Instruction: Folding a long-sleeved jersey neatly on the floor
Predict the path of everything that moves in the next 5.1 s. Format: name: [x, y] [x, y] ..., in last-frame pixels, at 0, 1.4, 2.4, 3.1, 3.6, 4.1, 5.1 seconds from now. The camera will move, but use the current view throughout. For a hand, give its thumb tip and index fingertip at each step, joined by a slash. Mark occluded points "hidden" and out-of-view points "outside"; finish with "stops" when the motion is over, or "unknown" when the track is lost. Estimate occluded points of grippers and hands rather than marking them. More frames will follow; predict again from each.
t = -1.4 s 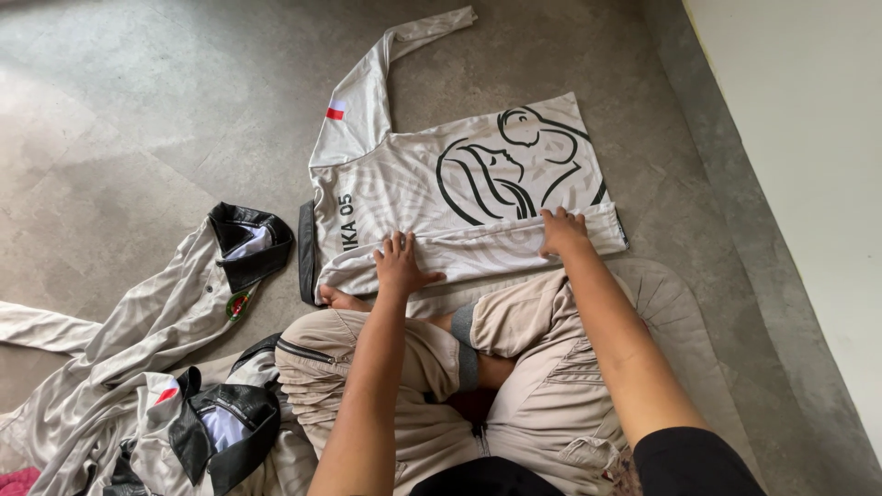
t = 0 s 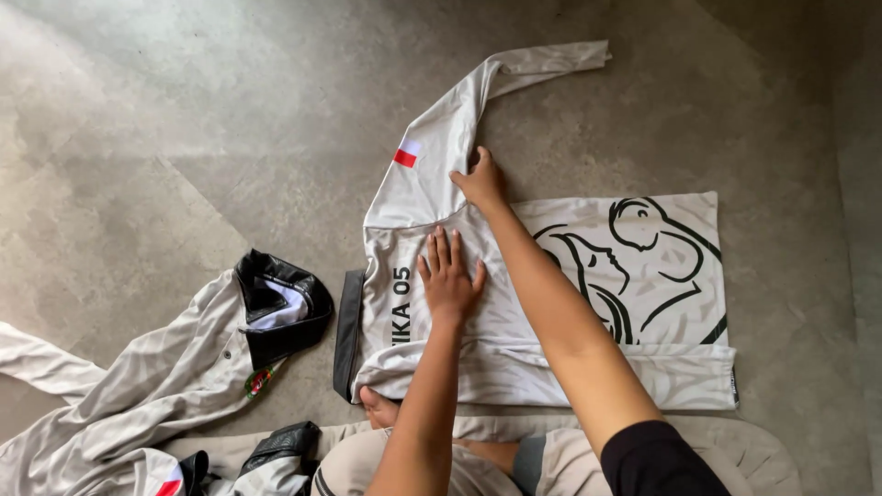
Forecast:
light gray long-sleeved jersey with black mother-and-child drawing: [531, 287] [529, 297] [536, 305] [536, 302] [532, 299] [534, 295] [533, 306]
left hand: [481, 265]/[454, 232] [480, 280]/[455, 245] [484, 280]/[458, 245] [459, 238]/[438, 212] [452, 228]/[440, 206] [459, 234]/[420, 200] [495, 379]/[479, 378]
right hand: [451, 173]/[479, 147] [582, 201]/[535, 182] [511, 338]/[510, 336] [637, 212]/[634, 191] [657, 224]/[655, 215] [643, 218]/[657, 199] [527, 382]/[537, 370]

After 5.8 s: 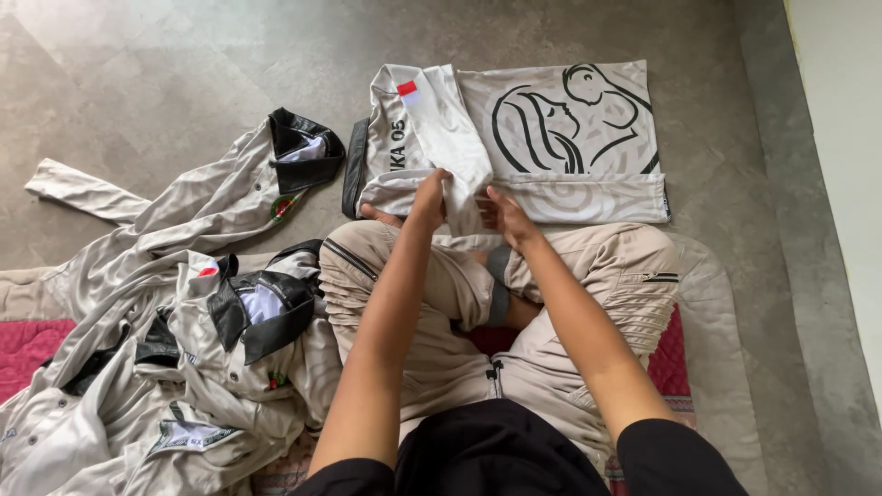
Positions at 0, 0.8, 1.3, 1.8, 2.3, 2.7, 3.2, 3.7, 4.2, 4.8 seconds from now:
left hand: [455, 169]/[446, 178] [442, 201]/[414, 184] [486, 107]/[474, 89] [495, 80]/[477, 53] [444, 151]/[427, 152] [455, 208]/[435, 211] [460, 204]/[439, 225] [470, 213]/[465, 213] [469, 214]/[465, 219] [461, 233]/[459, 227]
right hand: [488, 187]/[479, 190] [466, 217]/[480, 200] [580, 102]/[594, 89] [616, 78]/[634, 59] [483, 184]/[493, 188] [467, 222]/[474, 218] [458, 234]/[456, 229] [476, 209]/[482, 191] [476, 215]/[480, 211] [475, 246]/[475, 242]

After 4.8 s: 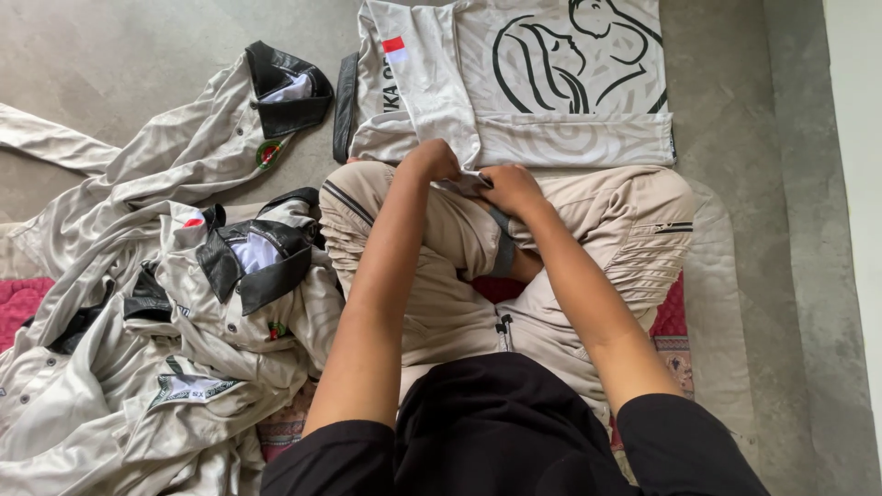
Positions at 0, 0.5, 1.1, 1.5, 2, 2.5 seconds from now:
left hand: [461, 177]/[459, 171] [468, 168]/[464, 164] [463, 174]/[463, 166] [468, 171]/[465, 166] [470, 138]/[460, 143] [451, 54]/[442, 59]
right hand: [478, 188]/[478, 184] [467, 185]/[477, 179] [472, 179]/[479, 182] [479, 160]/[480, 159] [494, 123]/[496, 124] [614, 36]/[612, 48]

